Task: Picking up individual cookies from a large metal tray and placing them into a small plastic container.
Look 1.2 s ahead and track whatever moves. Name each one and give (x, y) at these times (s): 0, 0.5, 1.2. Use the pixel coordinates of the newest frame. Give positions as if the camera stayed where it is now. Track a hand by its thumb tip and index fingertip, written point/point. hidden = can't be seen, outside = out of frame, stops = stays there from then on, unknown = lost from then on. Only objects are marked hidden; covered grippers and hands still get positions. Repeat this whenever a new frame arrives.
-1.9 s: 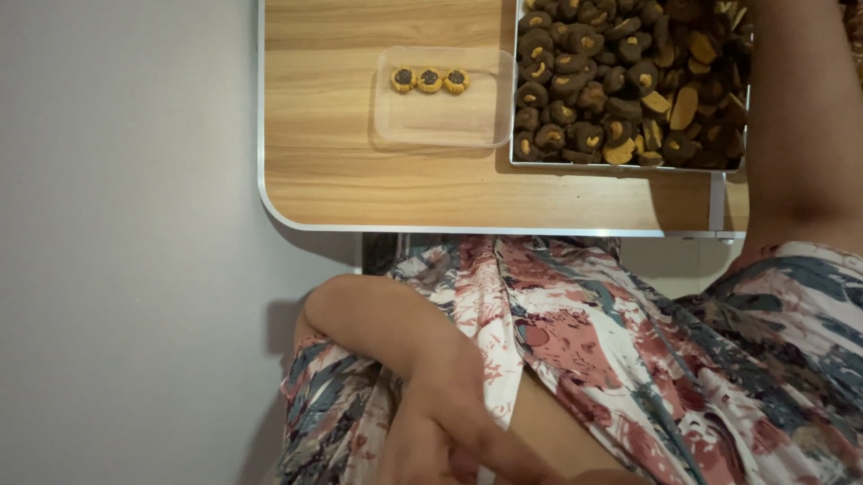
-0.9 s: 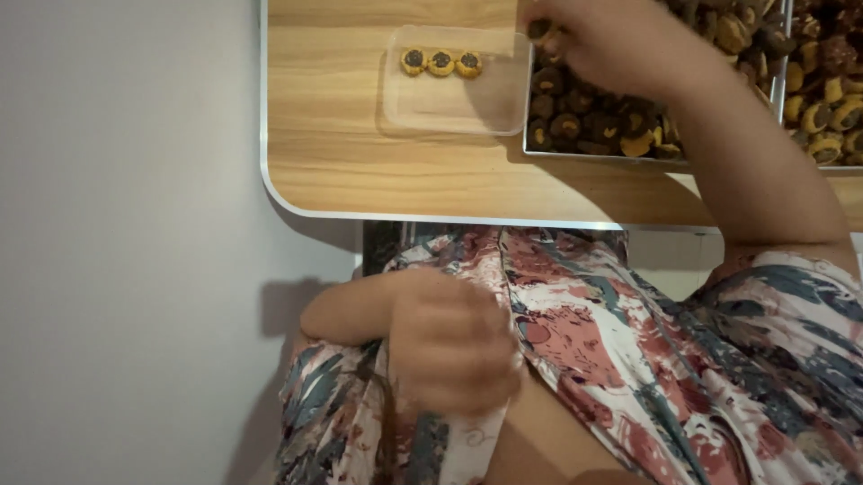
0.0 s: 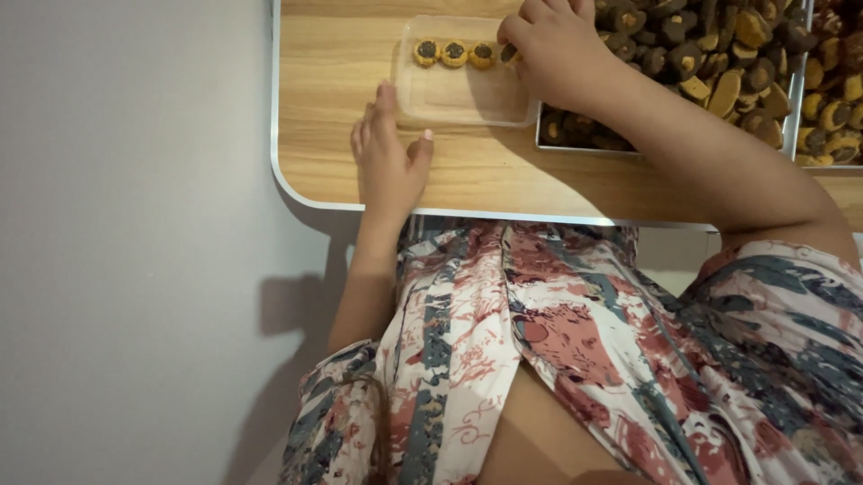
left hand: (425, 133)/(386, 87) (430, 133)/(405, 86) (427, 137)/(411, 90)

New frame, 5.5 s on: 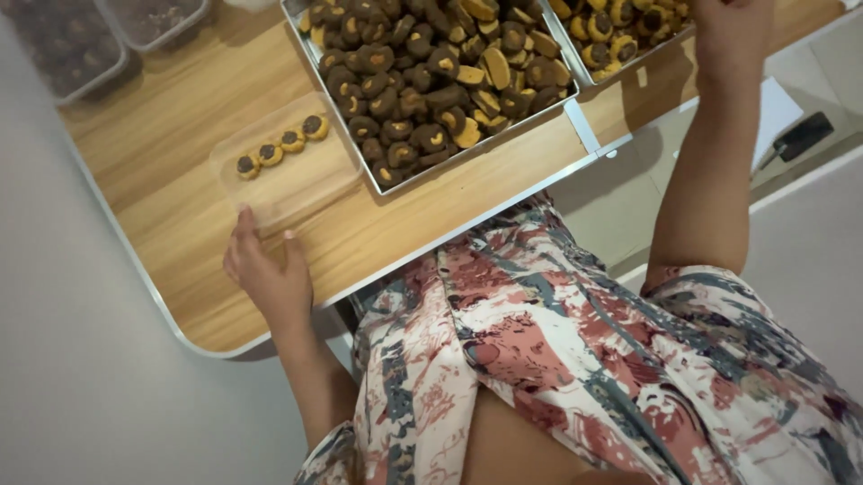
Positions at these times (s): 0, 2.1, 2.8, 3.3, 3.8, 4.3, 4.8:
round yellow cookie with chocolate center: hidden hidden (332, 124) (328, 143) (323, 185) (333, 193) (306, 199)
left hand: (287, 237)/(247, 209) (296, 251)/(260, 226) (303, 250)/(272, 224) stops

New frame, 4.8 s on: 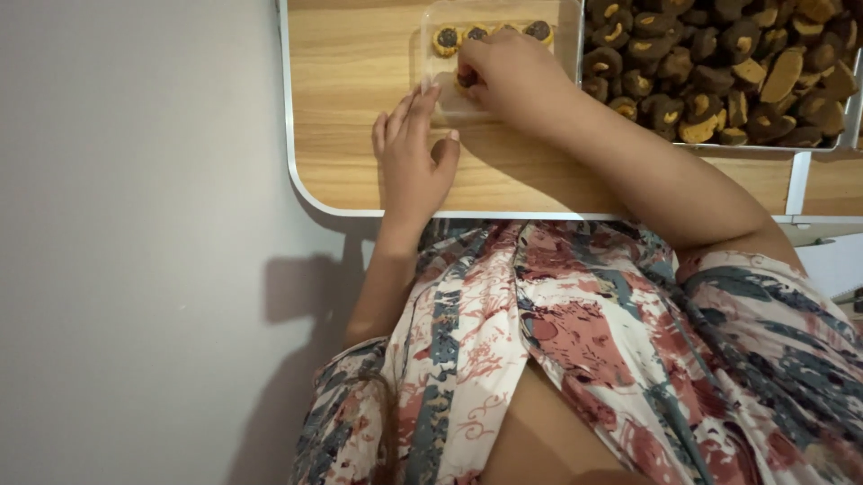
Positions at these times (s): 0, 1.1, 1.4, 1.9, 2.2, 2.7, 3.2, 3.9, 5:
round yellow cookie with chocolate center: (465, 81) (446, 69) (434, 61) stops
left hand: (452, 135)/(441, 89) (449, 134)/(439, 88) (439, 130)/(428, 81) (444, 128)/(432, 80) (446, 130)/(435, 80) (453, 125)/(435, 74) (447, 117)/(417, 65) stops
right hand: (481, 86)/(474, 77) (466, 85)/(446, 65) (514, 79)/(495, 46) (746, 40)/(738, 19) outside outside outside outside outside

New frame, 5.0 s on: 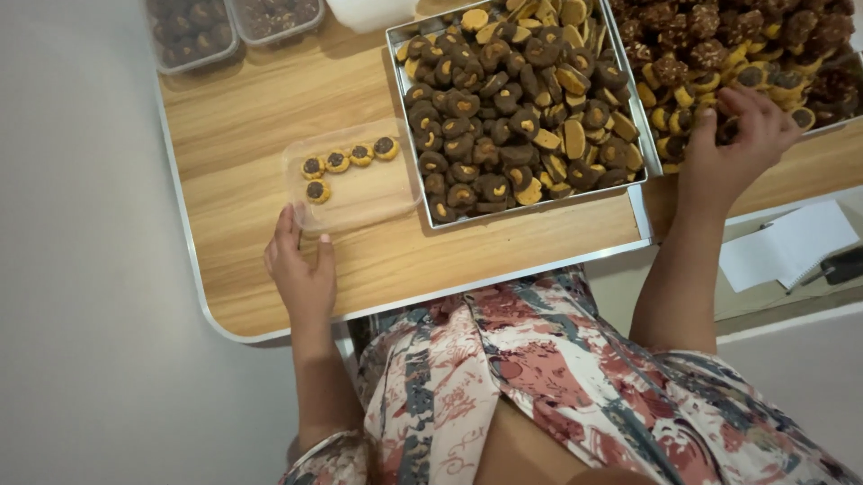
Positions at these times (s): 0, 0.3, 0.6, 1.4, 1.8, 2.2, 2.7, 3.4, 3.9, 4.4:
right hand: (712, 113)/(718, 97) (706, 112)/(710, 99) (719, 117)/(742, 94) (742, 86)/(757, 70) (746, 85)/(754, 70) (742, 79)/(776, 59) (738, 84)/(763, 60) stops

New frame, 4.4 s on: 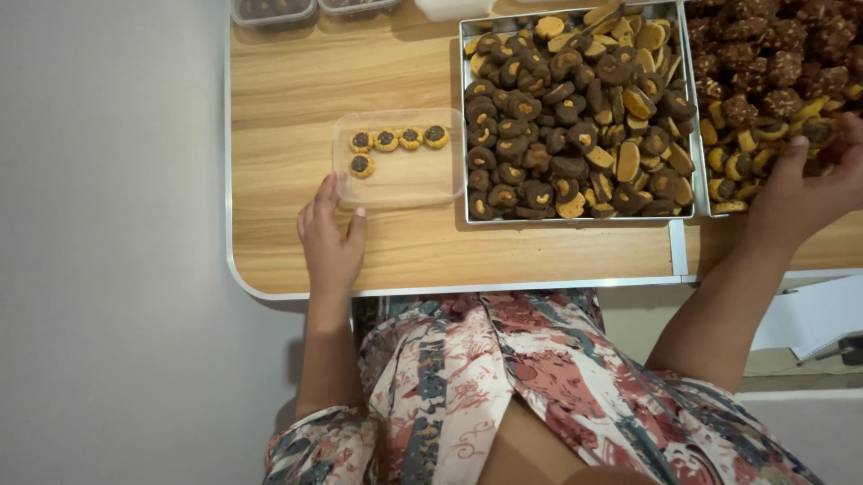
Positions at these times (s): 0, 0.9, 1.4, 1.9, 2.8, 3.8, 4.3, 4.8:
round yellow cookie with chocolate center: (817, 131) (819, 129) (816, 131) (800, 130) (782, 125) (729, 117) (698, 114) (672, 113)
right hand: (806, 138)/(840, 118) (809, 134)/(845, 115) (804, 137)/(840, 115) (786, 135)/(824, 117) (773, 131)/(809, 109) (719, 125)/(754, 99) (689, 120)/(723, 96) (662, 120)/(694, 93)

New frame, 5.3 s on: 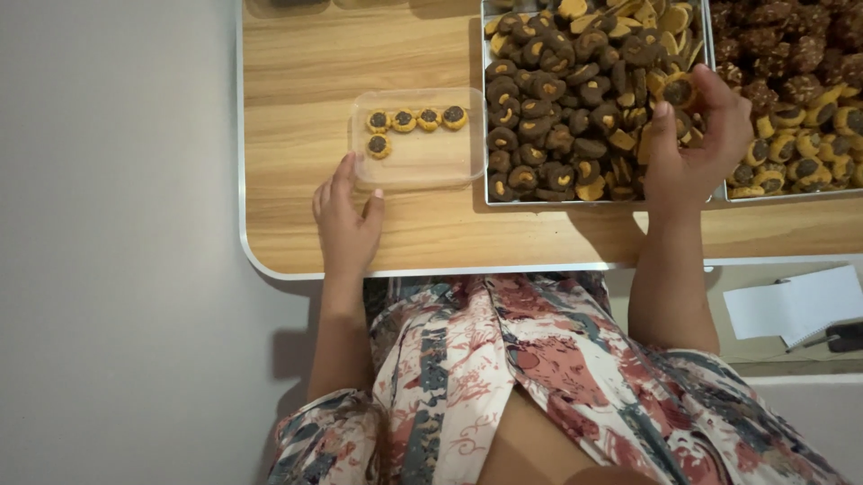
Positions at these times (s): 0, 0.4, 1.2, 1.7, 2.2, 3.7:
round yellow cookie with chocolate center: (677, 92) (664, 89) (626, 80) (578, 86) (533, 99) (404, 155)
right hand: (668, 101)/(698, 72) (654, 99)/(683, 68) (617, 92)/(643, 57) (573, 98)/(594, 64) (530, 110)/(540, 76) (422, 144)/(412, 133)

